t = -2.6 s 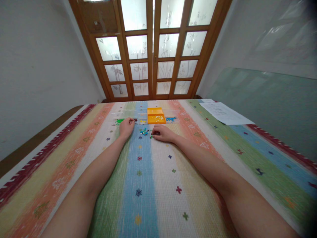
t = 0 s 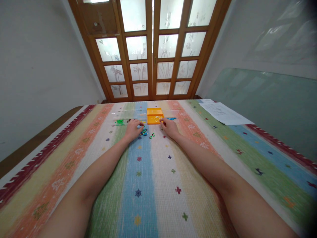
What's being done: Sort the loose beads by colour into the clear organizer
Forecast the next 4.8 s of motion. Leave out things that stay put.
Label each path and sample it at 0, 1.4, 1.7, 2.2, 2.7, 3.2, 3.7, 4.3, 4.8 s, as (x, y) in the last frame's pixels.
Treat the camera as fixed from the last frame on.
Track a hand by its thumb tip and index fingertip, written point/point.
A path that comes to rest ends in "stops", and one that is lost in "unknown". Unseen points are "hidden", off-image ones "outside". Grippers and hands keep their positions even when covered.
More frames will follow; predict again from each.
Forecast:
small blue bead: hidden hidden (150, 133) (156, 125) (163, 119) hidden hidden hidden hidden
small green bead: hidden hidden hidden hidden hidden hidden hidden (146, 131) (127, 120)
left hand: (143, 127)/(144, 127) (137, 125)/(139, 125) (145, 133)/(146, 133) (148, 134)/(148, 134) (140, 127)/(141, 128) (143, 130)/(147, 129) (147, 131)/(148, 130) (146, 131)/(147, 131) (127, 120)/(127, 120)
right hand: (162, 123)/(160, 122) (150, 136)/(149, 135) (150, 135)/(150, 135) (157, 126)/(156, 127) (164, 119)/(163, 118) (160, 123)/(159, 122) (159, 124)/(158, 123) (155, 131)/(153, 131) (151, 135)/(149, 134)

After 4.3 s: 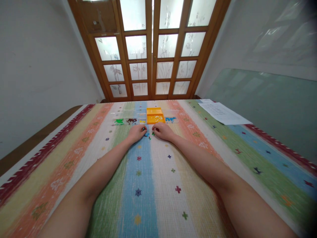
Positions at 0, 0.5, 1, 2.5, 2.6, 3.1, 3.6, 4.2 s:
small green bead: (146, 131) (127, 119) (118, 118) hidden hidden hidden hidden hidden
left hand: (146, 131)/(147, 131) (127, 120)/(127, 120) (118, 118)/(119, 118) (137, 125)/(138, 124) (134, 122)/(135, 121) (136, 124)/(137, 124) (139, 133)/(140, 134) (142, 132)/(141, 132)
right hand: (155, 131)/(153, 131) (151, 135)/(149, 134) (150, 135)/(148, 135) (151, 133)/(150, 134) (151, 133)/(150, 134) (156, 126)/(155, 127) (168, 118)/(167, 118) (158, 125)/(156, 126)

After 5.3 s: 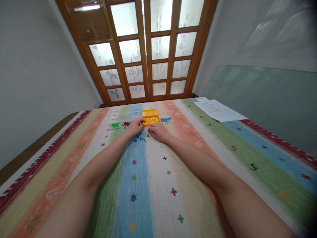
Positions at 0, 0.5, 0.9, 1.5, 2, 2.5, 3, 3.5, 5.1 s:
small blue bead: hidden hidden (143, 138) (149, 129) (166, 118) (165, 119) hidden hidden hidden
left hand: (143, 124)/(145, 123) (138, 130)/(140, 130) (138, 131)/(140, 131) (137, 132)/(141, 132) (138, 133)/(141, 133) (138, 134)/(141, 134) (138, 133)/(140, 133) (131, 125)/(132, 125) (114, 123)/(114, 119)
right hand: (149, 132)/(149, 133) (145, 139)/(142, 139) (145, 140)/(143, 139) (149, 130)/(149, 131) (167, 118)/(167, 120) (166, 119)/(165, 120) (155, 126)/(153, 126) (141, 138)/(138, 134) (145, 134)/(140, 132)

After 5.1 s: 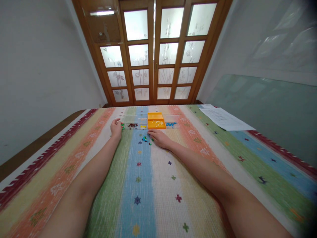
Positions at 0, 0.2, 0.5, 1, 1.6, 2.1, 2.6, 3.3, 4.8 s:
left hand: (121, 123)/(120, 119) (129, 123)/(130, 119) (140, 132)/(143, 126) (141, 133)/(144, 129) (143, 136)/(146, 137) (143, 137)/(146, 138) (144, 137)/(144, 138) (139, 127)/(138, 127) (127, 123)/(127, 124)
right hand: (150, 136)/(145, 134) (157, 128)/(152, 126) (170, 120)/(167, 118) (176, 120)/(173, 119) (167, 124)/(164, 123) (160, 128)/(158, 128) (150, 141)/(146, 142) (154, 133)/(153, 134) (171, 123)/(171, 123)

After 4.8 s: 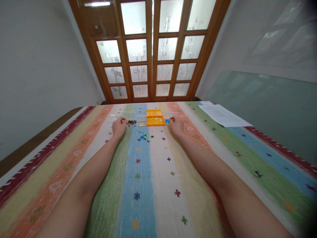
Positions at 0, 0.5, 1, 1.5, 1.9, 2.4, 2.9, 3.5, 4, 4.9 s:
small green bead: hidden hidden hidden (143, 133) (139, 130) (137, 128) (125, 121) (121, 121) hidden hidden
left hand: (126, 121)/(126, 121) (141, 132)/(142, 131) (144, 133)/(143, 134) (144, 134)/(144, 136) (139, 131)/(139, 133) (137, 130)/(138, 130) (125, 121)/(125, 121) (121, 121)/(121, 121) (136, 128)/(137, 128) (145, 135)/(143, 135)
right hand: (170, 119)/(170, 120) (166, 122)/(164, 122) (153, 132)/(151, 132) (150, 136)/(145, 135) (148, 138)/(143, 136) (151, 132)/(147, 130) (168, 120)/(165, 120) (162, 124)/(160, 122) (160, 124)/(158, 123) (150, 136)/(147, 136)

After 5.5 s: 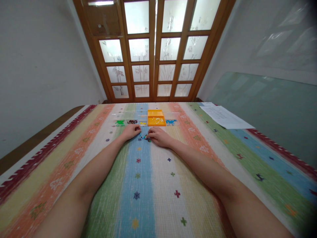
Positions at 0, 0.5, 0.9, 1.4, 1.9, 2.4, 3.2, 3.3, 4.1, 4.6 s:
small blue bead: (148, 136) (149, 135) (150, 134) (151, 133) (157, 124) (170, 118) hidden hidden hidden hidden
small brown bead: hidden hidden hidden hidden hidden hidden (145, 135) (144, 132) (131, 121) (134, 122)
left hand: (141, 131)/(140, 132) (137, 130)/(138, 131) (137, 132)/(138, 132) (131, 121)/(131, 120) (119, 118)/(119, 117) (143, 132)/(145, 133) (145, 137)/(146, 137) (144, 133)/(145, 134) (132, 120)/(132, 120) (134, 123)/(135, 122)
right hand: (150, 138)/(146, 139) (150, 137)/(149, 137) (150, 136)/(150, 136) (152, 134)/(152, 135) (158, 126)/(157, 126) (172, 120)/(171, 117) (162, 124)/(161, 122) (156, 129)/(154, 129) (147, 143)/(143, 144) (152, 132)/(149, 133)

